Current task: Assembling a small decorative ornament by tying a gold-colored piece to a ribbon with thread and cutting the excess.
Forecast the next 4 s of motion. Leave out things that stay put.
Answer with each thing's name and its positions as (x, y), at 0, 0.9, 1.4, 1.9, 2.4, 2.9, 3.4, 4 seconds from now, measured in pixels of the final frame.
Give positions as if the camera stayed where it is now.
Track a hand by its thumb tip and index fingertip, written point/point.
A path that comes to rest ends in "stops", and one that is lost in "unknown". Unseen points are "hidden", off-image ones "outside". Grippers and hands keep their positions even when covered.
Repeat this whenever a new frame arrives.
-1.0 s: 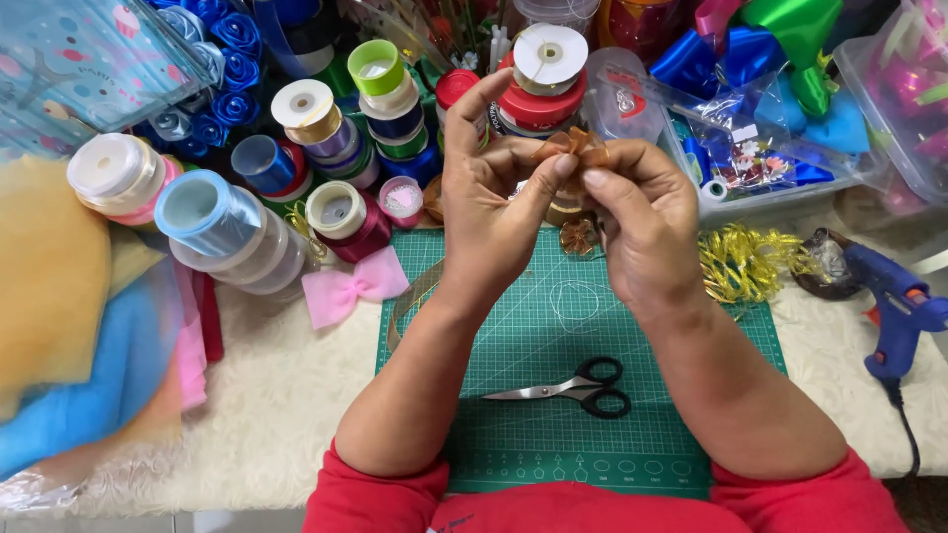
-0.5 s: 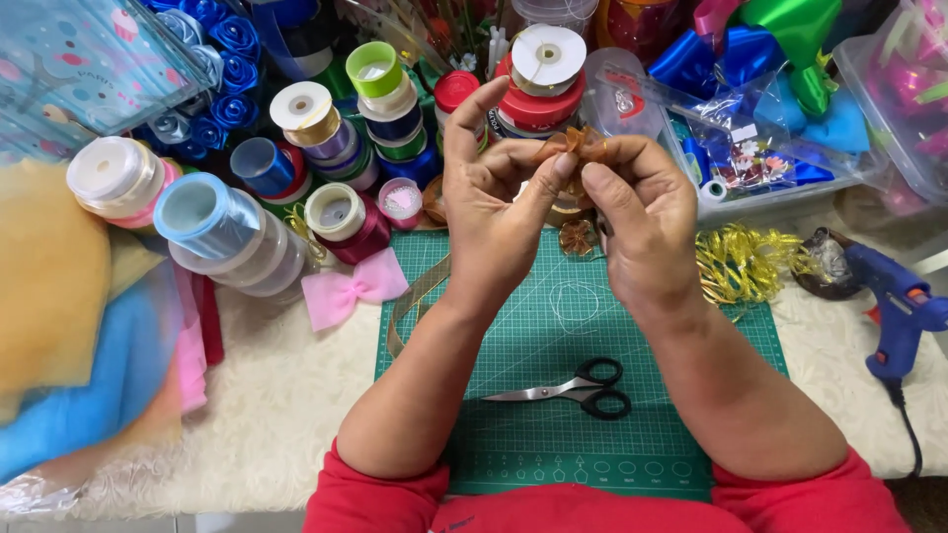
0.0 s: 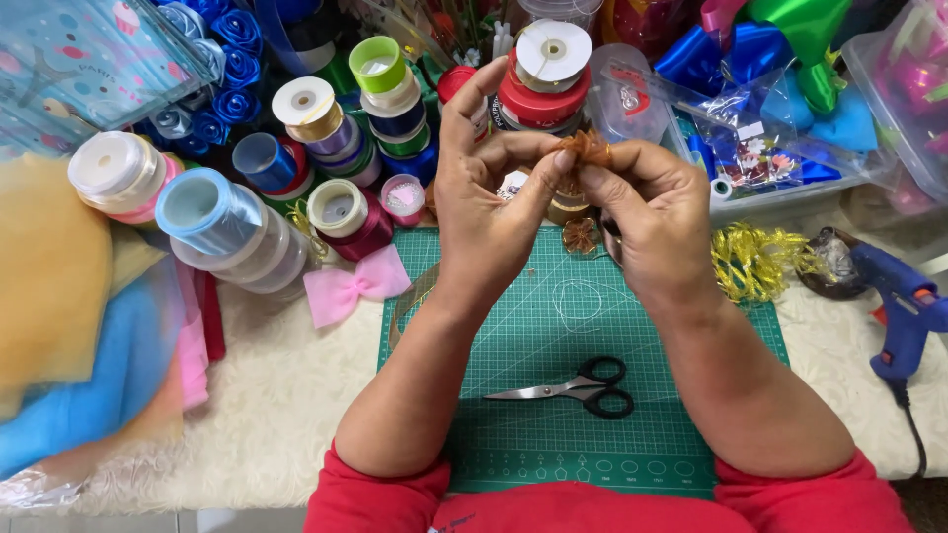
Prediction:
small golden-brown ribbon flower: (584, 152) (588, 156) (554, 163) (568, 148) (552, 156) (569, 156) (597, 220) hidden
left hand: (572, 153)/(500, 66) (569, 167)/(509, 65) (559, 177)/(516, 71) (569, 158)/(542, 93) (551, 145)/(499, 78) (565, 146)/(512, 83) (550, 188)/(522, 107) (486, 161)/(453, 96)
right hand: (584, 167)/(579, 156) (599, 164)/(593, 148) (565, 176)/(562, 172) (585, 154)/(584, 159) (560, 178)/(549, 180) (564, 169)/(569, 179) (621, 206)/(612, 213) (630, 225)/(617, 227)

